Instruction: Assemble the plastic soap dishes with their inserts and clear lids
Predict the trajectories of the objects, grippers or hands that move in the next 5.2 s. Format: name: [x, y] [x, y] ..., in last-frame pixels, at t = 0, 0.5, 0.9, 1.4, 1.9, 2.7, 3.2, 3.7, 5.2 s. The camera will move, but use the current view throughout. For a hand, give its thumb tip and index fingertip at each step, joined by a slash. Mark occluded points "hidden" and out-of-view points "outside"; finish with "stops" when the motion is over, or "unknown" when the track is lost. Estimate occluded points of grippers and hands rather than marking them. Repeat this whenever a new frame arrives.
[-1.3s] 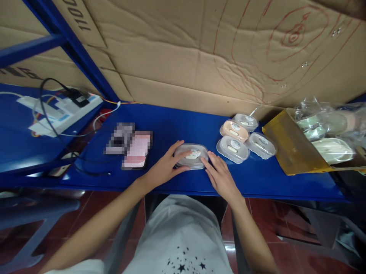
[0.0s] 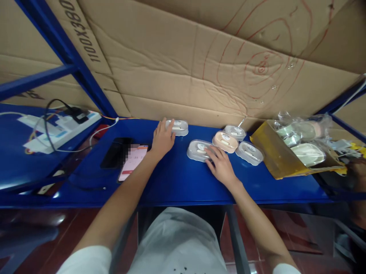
clear oval lid with sticker: [177, 126] [173, 124] [173, 124] [173, 124] [173, 124] [171, 124] stops
clear oval lid with sticker: [200, 149] [197, 132] [198, 127] [198, 127] [198, 127] [194, 126] [209, 127] [216, 129] [216, 129]
clear oval lid with sticker: [225, 139] [220, 138] [202, 143] [180, 138] [182, 142] hidden hidden hidden hidden
clear oval lid with sticker: [235, 131] [235, 131] [235, 131] [232, 131] [216, 140] [223, 140] [229, 140] stops
grey slotted soap dish insert: [177, 128] [173, 126] [173, 126] [173, 126] [173, 126] [173, 127] [174, 130] [172, 129] [191, 129]
grey slotted soap dish insert: [200, 151] [197, 133] [197, 129] [197, 129] [197, 129] [197, 129] [197, 129] [197, 132] [214, 135]
peach slotted soap dish insert: [225, 142] [219, 139] [202, 145] [181, 141] [183, 145] [177, 149] stops
grey slotted soap dish insert: [235, 133] [235, 133] [235, 133] [232, 133] [215, 143] [205, 156] [205, 156] [205, 156] [203, 141]
left hand: [173, 133]/[172, 121] [195, 149]/[197, 145] [195, 149]/[198, 139] [184, 149]/[186, 134] [180, 147]/[181, 137] [173, 131]/[173, 118] [171, 125]/[170, 118] [180, 135]/[178, 130] [188, 136]/[190, 132]
right hand: [207, 160]/[204, 150] [218, 139]/[220, 132] [204, 151]/[201, 145] [225, 141]/[228, 130] [217, 148]/[218, 136] [203, 136]/[201, 126] [211, 128]/[209, 124] [195, 137]/[195, 138] [208, 147]/[204, 141]

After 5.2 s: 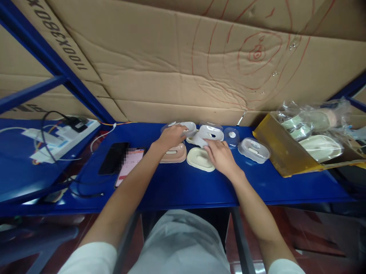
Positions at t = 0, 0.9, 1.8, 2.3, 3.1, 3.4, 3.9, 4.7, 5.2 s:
clear oval lid with sticker: [254, 148] [254, 148] [254, 148] [254, 148] [243, 150] [229, 147] [212, 134] [215, 140] [216, 144]
peach slotted soap dish insert: [173, 153] [173, 153] [172, 152] [181, 140] [186, 130] stops
grey slotted soap dish insert: [200, 141] [225, 125] stops
grey slotted soap dish insert: [254, 151] [254, 151] [254, 151] [254, 151] [242, 152] [229, 150] [196, 144] [212, 129] [217, 124]
cream oval soap dish base: hidden [213, 130] [196, 161] [202, 167] [200, 165] stops
cream oval soap dish base: [201, 159] [201, 159] [201, 159] [201, 159] [201, 159] [201, 159] [201, 159] [201, 159] [225, 162]
cream oval soap dish base: hidden hidden hidden hidden hidden hidden [193, 147] [190, 146] [183, 152]
left hand: [185, 137]/[188, 132] [205, 127]/[205, 126] [171, 162]/[178, 155] [181, 149]/[184, 143] [194, 152]/[198, 148] [204, 163]/[208, 148] [197, 151]/[185, 132] [187, 154]/[185, 135] [178, 181]/[183, 168]
right hand: [205, 148]/[202, 141] [205, 139]/[215, 125] [184, 169]/[185, 170] [188, 163]/[189, 155] [240, 156]/[243, 146] [229, 154]/[233, 141] [212, 136]/[213, 126] [215, 139]/[210, 134] [230, 167]/[229, 161]

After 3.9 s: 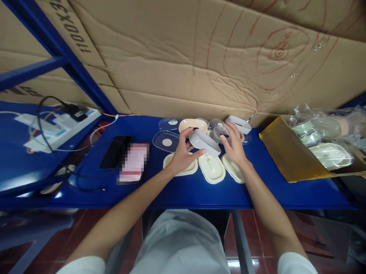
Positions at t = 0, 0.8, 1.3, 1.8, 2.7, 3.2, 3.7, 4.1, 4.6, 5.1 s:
clear oval lid with sticker: [220, 132] [221, 139] [222, 143] [222, 143] [222, 143] [222, 143] [222, 143] [222, 143] [223, 142] [217, 166]
grey slotted soap dish insert: [239, 124] [239, 124] [239, 124] [239, 124] [247, 129] [235, 142] [185, 178] stops
grey slotted soap dish insert: [205, 142] [220, 128] [223, 124] stops
cream oval soap dish base: [181, 164] [181, 164] [181, 159] [179, 183] [184, 183] [184, 180] [183, 184] [181, 182] [182, 183] [178, 182]
cream oval soap dish base: [233, 168] [233, 168] [235, 164] [258, 179] stops
cream oval soap dish base: [203, 146] [199, 144] [191, 150] stops
left hand: [205, 150]/[193, 129] [193, 152]/[193, 132] [184, 179]/[190, 167] [174, 198]/[179, 193] [181, 196]/[184, 193] [184, 196]/[187, 184] [174, 195]/[175, 176] [173, 195]/[176, 184] [177, 194]/[181, 182] [173, 193]/[170, 173]
right hand: [221, 135]/[222, 125] [223, 138]/[218, 132] [238, 168]/[237, 162] [230, 191]/[226, 177] [244, 133]/[246, 129] [242, 158]/[239, 147] [184, 195]/[174, 188] [218, 171]/[208, 162] [221, 150]/[224, 136] [213, 175]/[213, 157]

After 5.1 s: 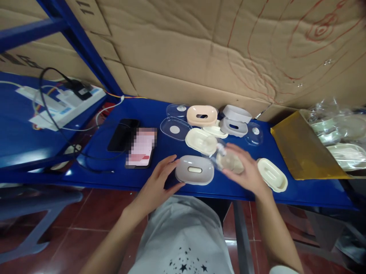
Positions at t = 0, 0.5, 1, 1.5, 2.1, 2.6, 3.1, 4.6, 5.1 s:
clear oval lid with sticker: hidden hidden hidden hidden hidden hidden hidden [233, 121] [211, 165]
clear oval lid with sticker: [226, 158] [194, 169] [182, 157] [177, 151] stops
grey slotted soap dish insert: [234, 126] [234, 126] [234, 126] [233, 127] [215, 173] [214, 173] stops
grey slotted soap dish insert: [194, 170] [193, 172] [182, 159] [177, 154] stops
cream oval soap dish base: [232, 161] [232, 161] [231, 161] [216, 173] [215, 179] [214, 176] [211, 175] [211, 174] hidden
cream oval soap dish base: [201, 142] [201, 142] [201, 142] [201, 142] [201, 142] [201, 142] [220, 145] [227, 152] [227, 152]
left hand: [182, 181]/[180, 161] [183, 183]/[184, 164] [173, 170]/[173, 155] [209, 191]/[215, 184] [201, 186]/[208, 172] [202, 186]/[206, 175] [199, 186]/[202, 179] [201, 186]/[202, 177] [201, 185]/[201, 168]
right hand: [223, 167]/[225, 149] [201, 186]/[197, 168] [222, 172]/[222, 156] [238, 137]/[235, 129] [226, 189]/[214, 181] [222, 166]/[215, 153] [226, 153]/[223, 144] [240, 125]/[239, 119] [220, 180]/[216, 169]

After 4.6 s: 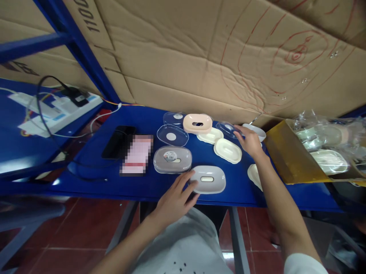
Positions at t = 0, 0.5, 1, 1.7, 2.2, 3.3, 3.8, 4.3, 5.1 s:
clear oval lid with sticker: [227, 129] [207, 172] [207, 178] [205, 177] [204, 175] [212, 144] stops
grey slotted soap dish insert: [207, 179] [207, 179] [207, 180] [205, 179] [204, 178] [212, 147] stops
cream oval soap dish base: [228, 151] [228, 151] [228, 151] [228, 151] [228, 151] [228, 151] [233, 154] [224, 183] [192, 185]
left hand: [196, 193]/[198, 184] [197, 192]/[197, 175] [196, 193]/[200, 177] [195, 190]/[200, 177] [195, 189]/[197, 176] [194, 191]/[198, 181] [195, 192]/[199, 184] [219, 193]/[222, 173] [183, 198]/[185, 183]
right hand: [234, 133]/[232, 127] [215, 186]/[211, 176] [213, 199]/[207, 190] [213, 196]/[206, 181] [213, 193]/[203, 180] [237, 150]/[237, 140] [229, 168]/[228, 158] [229, 200]/[222, 185] [241, 153]/[249, 144]

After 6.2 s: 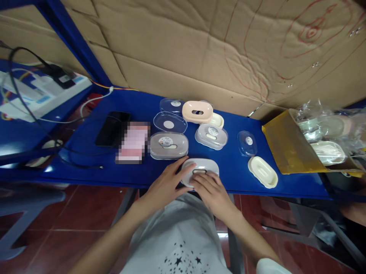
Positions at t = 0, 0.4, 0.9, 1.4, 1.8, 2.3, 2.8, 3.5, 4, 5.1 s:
clear oval lid with sticker: [248, 143] [246, 142] [197, 169] [191, 172] [187, 172] [224, 157] [259, 131] stops
clear oval lid with sticker: [169, 144] [169, 144] [169, 144] [169, 144] [169, 144] [169, 144] [192, 155] [247, 145] stops
peach slotted soap dish insert: [197, 111] [197, 111] [197, 111] [197, 111] [197, 111] [197, 111] [197, 111] [197, 111] [194, 111] [191, 169]
grey slotted soap dish insert: [169, 146] [169, 146] [169, 146] [169, 146] [169, 146] [169, 146] [192, 158] [246, 147] stops
grey slotted soap dish insert: [200, 171] [198, 172] [197, 172] [192, 174] [187, 174] [224, 159] [259, 134] stops
cream oval soap dish base: [263, 172] [263, 172] [263, 172] [263, 172] [263, 172] [263, 172] [260, 170] [196, 165] [188, 169] [192, 175]
left hand: [189, 184]/[195, 165] [190, 185]/[195, 170] [188, 185]/[190, 159] [188, 186]/[190, 159] [189, 187]/[192, 160] [165, 167]/[171, 155] [189, 176]/[195, 164] [184, 156]/[188, 143] [179, 180]/[182, 172] [177, 181]/[181, 167]
right hand: [198, 188]/[188, 183] [231, 148]/[241, 139] [212, 190]/[209, 174] [205, 190]/[197, 178] [204, 191]/[196, 177] [235, 171]/[231, 160] [255, 178]/[254, 169] [208, 160]/[202, 149] [196, 118]/[193, 118] [186, 186]/[176, 177]

